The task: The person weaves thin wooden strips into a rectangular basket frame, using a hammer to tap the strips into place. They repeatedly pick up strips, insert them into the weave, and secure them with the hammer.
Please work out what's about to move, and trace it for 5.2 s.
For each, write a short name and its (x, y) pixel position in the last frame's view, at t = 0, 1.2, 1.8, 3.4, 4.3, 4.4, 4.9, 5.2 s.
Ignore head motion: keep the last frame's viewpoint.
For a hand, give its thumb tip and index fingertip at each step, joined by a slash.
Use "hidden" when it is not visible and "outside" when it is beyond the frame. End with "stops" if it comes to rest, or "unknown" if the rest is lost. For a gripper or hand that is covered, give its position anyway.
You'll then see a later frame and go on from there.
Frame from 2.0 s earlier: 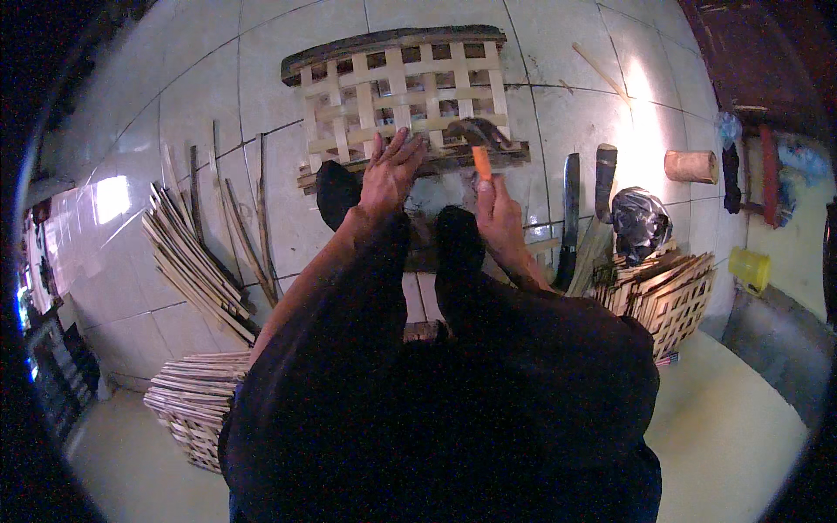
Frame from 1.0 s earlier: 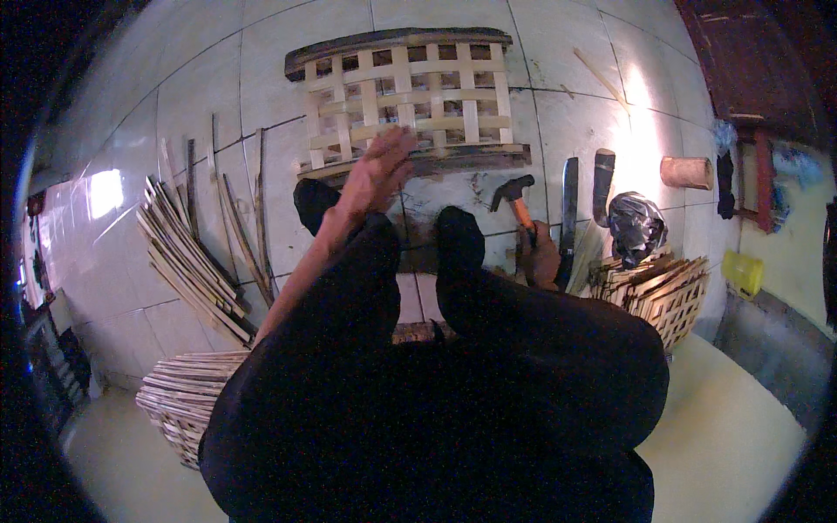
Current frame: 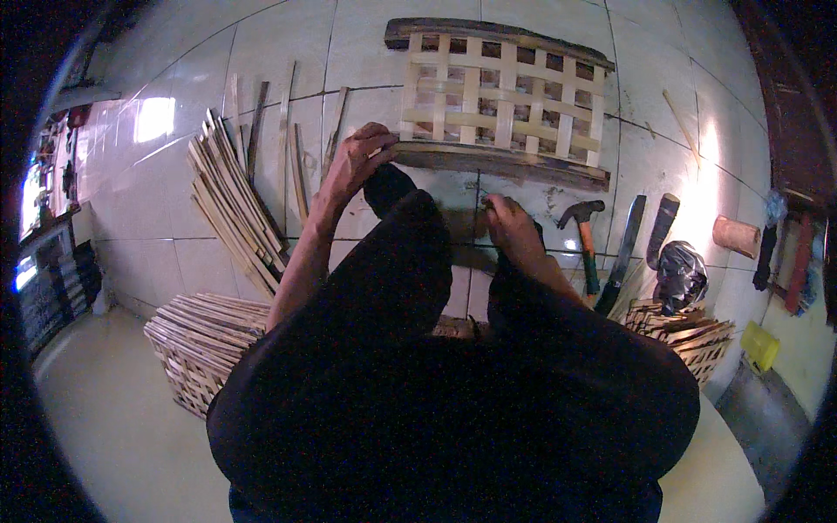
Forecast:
claw hammer with orange handle: (585, 237) (588, 234) (563, 186) (447, 151) (527, 155) (569, 169) (569, 185) (569, 185)
left hand: (393, 153)/(396, 139) (394, 144)/(388, 133) (409, 149)/(405, 141) (396, 148)/(389, 130) (389, 151)/(385, 135) (387, 149)/(387, 138) (420, 152)/(418, 136) (482, 208)/(490, 197)
right hand: (492, 217)/(491, 202) (586, 251)/(596, 241) (564, 206)/(559, 206) (459, 171)/(468, 163) (523, 171)/(530, 167) (570, 192)/(579, 187) (536, 214)/(547, 198) (501, 216)/(500, 208)

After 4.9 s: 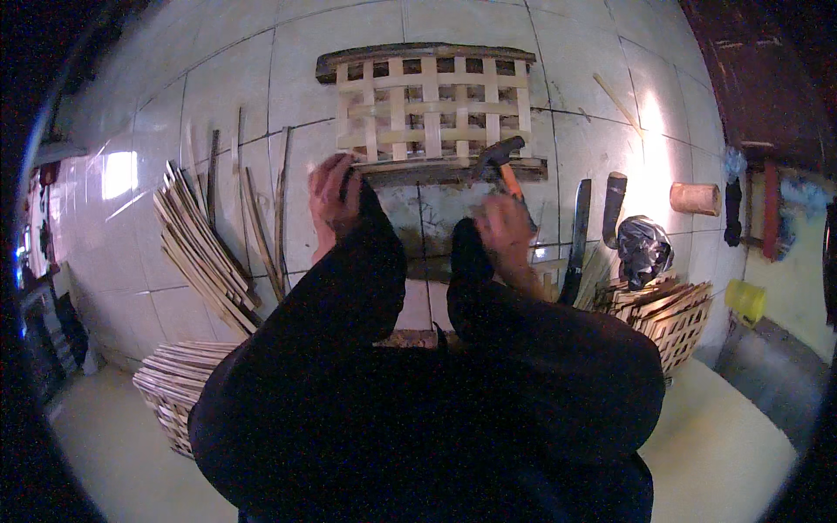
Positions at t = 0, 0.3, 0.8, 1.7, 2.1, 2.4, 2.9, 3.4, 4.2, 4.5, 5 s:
claw hammer with orange handle: (510, 180) (510, 180) (510, 180) (510, 180) (510, 180) (517, 180) (517, 184) (502, 193) (446, 186) (452, 180) (448, 190)
left hand: (358, 177)/(354, 163) (425, 220)/(432, 208) (435, 220)/(437, 210) (422, 201)/(422, 195) (428, 208)/(440, 193) (434, 194)/(438, 187) (415, 170)/(413, 165) (400, 172)/(398, 163) (405, 171)/(402, 161) (403, 173)/(402, 165) (396, 188)/(395, 166)
right hand: (481, 216)/(488, 200) (449, 225)/(447, 218) (446, 212)/(447, 217) (436, 212)/(437, 211) (447, 205)/(447, 208) (507, 203)/(519, 189) (517, 207)/(524, 198) (493, 210)/(499, 203) (449, 205)/(454, 200) (449, 202)/(456, 196) (447, 209)/(454, 198)

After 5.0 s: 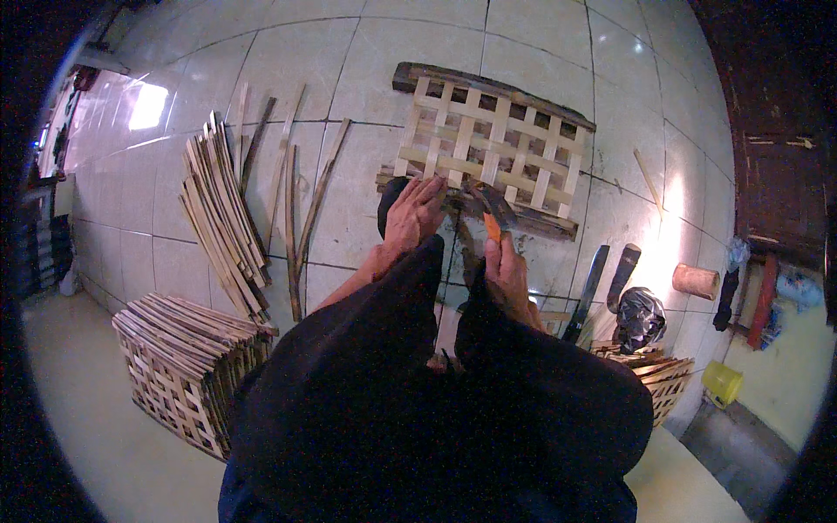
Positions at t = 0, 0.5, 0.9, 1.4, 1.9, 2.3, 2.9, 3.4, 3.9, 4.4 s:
claw hammer with orange handle: (492, 225) (510, 226) (495, 215) (482, 218) (596, 264) (593, 271) stops
woven bamboo lattice panel: (490, 149) (490, 149) (490, 149) (490, 149) (513, 150) (520, 133) (524, 139) (516, 134) (520, 135) (511, 133)
machete with long steel blade: (588, 290) (588, 290) (588, 290) (588, 290) (588, 290) (587, 290) (558, 274) (546, 257) (547, 258) (537, 265)
left hand: (441, 208)/(447, 188) (435, 209)/(447, 185) (432, 213)/(445, 187) (430, 212)/(444, 187) (449, 196)/(452, 167) (472, 181)/(474, 155) (510, 193)/(521, 171) (508, 191)/(517, 172) (502, 190)/(512, 170) (509, 169)/(511, 159)
right hand: (487, 242)/(494, 234) (493, 237)/(495, 228) (491, 234)/(494, 228) (487, 231)/(492, 223) (577, 273)/(584, 272) (561, 323)/(575, 322) (535, 309)/(540, 301) (517, 288)/(519, 281) (510, 288)/(517, 280) (518, 300)/(512, 293)

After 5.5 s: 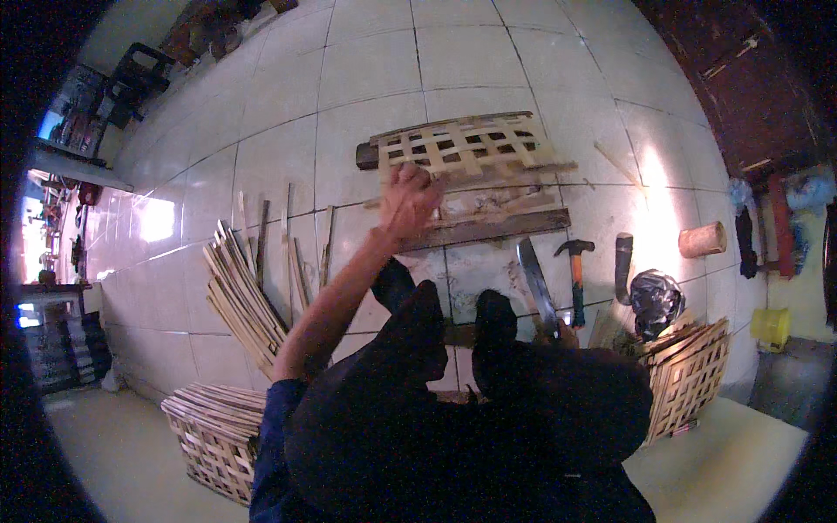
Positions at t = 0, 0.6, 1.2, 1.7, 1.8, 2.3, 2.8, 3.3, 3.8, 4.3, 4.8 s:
claw hammer with orange handle: (577, 272) (577, 272) (577, 272) (567, 264) (568, 261) (567, 259) (568, 261) (566, 242) (546, 238) (566, 245) (533, 250)
woven bamboo lattice panel: (464, 152) (388, 139) (418, 181) (425, 185) (424, 180) (444, 190) stops
machete with long steel blade: (539, 288) (559, 281) (568, 269) stops
left hand: (412, 201)/(420, 179) (434, 207)/(431, 195) (454, 226)/(455, 225) (468, 232)/(471, 234) (475, 233)/(481, 236) (488, 254)/(489, 238) (484, 235)/(490, 219) (480, 252)/(498, 223) (471, 251)/(496, 223) stops
right hand: (531, 330)/(539, 317) (541, 286)/(551, 269) (503, 251)/(512, 225) (561, 284)/(569, 269) (560, 287)/(569, 272) (556, 285)/(570, 267) (563, 278)/(569, 272) (557, 251)/(544, 256) (539, 249)/(529, 258) (560, 254)/(548, 261) (536, 269)/(538, 251)

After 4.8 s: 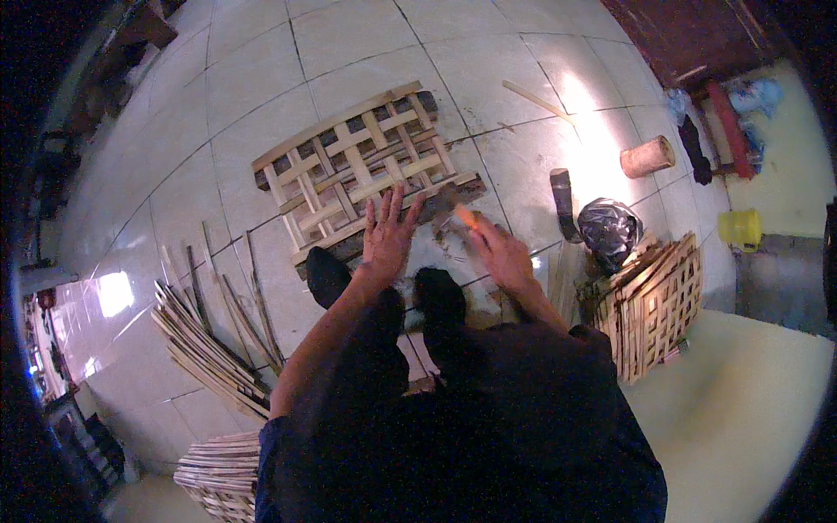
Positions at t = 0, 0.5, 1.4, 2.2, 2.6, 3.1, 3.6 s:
claw hammer with orange handle: (466, 217) (450, 224) (493, 183) (461, 222) (445, 214) (466, 205) (458, 205)
left hand: (403, 229)/(421, 195) (404, 230)/(418, 196) (404, 230)/(421, 193) (389, 250)/(390, 212) (379, 248)/(385, 215) (377, 251)/(386, 215) (402, 246)/(394, 205)
right hand: (476, 235)/(475, 214) (470, 238)/(463, 216) (488, 201)/(494, 199) (462, 237)/(471, 234) (446, 238)/(447, 226) (460, 223)/(464, 221) (459, 219)/(464, 220)

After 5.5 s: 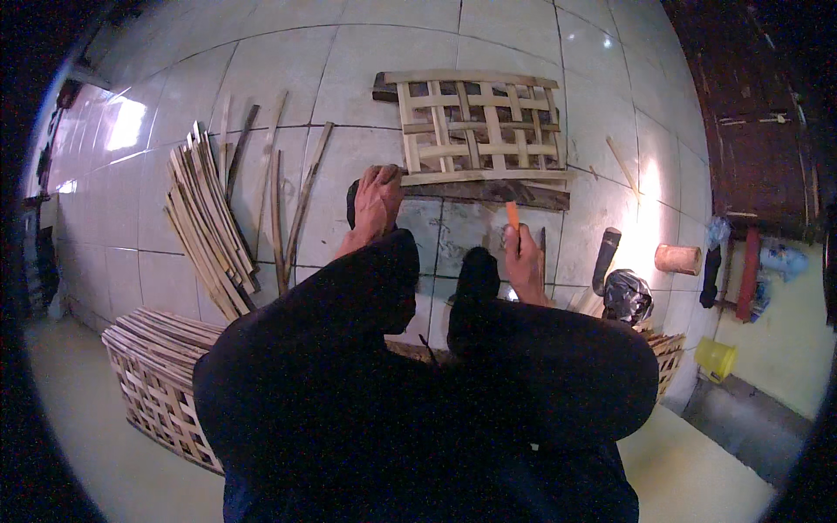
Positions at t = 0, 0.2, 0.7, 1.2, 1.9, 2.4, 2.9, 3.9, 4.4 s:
claw hammer with orange handle: (513, 216) (476, 211) (417, 204) (447, 177) (549, 273) (549, 276) (593, 276) (593, 276) hidden
woven bamboo lattice panel: (480, 128) (479, 122) (477, 121) (472, 121) (490, 119) (521, 67) (461, 72) (416, 84) (383, 108)
left hand: (402, 194)/(403, 172) (408, 190)/(409, 170) (407, 180)/(394, 164) (405, 184)/(392, 166) (467, 180)/(470, 160) (462, 87)/(465, 71) (375, 114)/(390, 104) (432, 106)/(429, 69) (429, 115)/(427, 75)
right hand: (511, 230)/(512, 233) (482, 228)/(488, 223) (440, 222)/(444, 209) (462, 207)/(469, 206) (529, 283)/(534, 280) (526, 284)/(532, 279) (535, 132)/(530, 131) (502, 127)/(496, 135) (480, 137)/(476, 140)

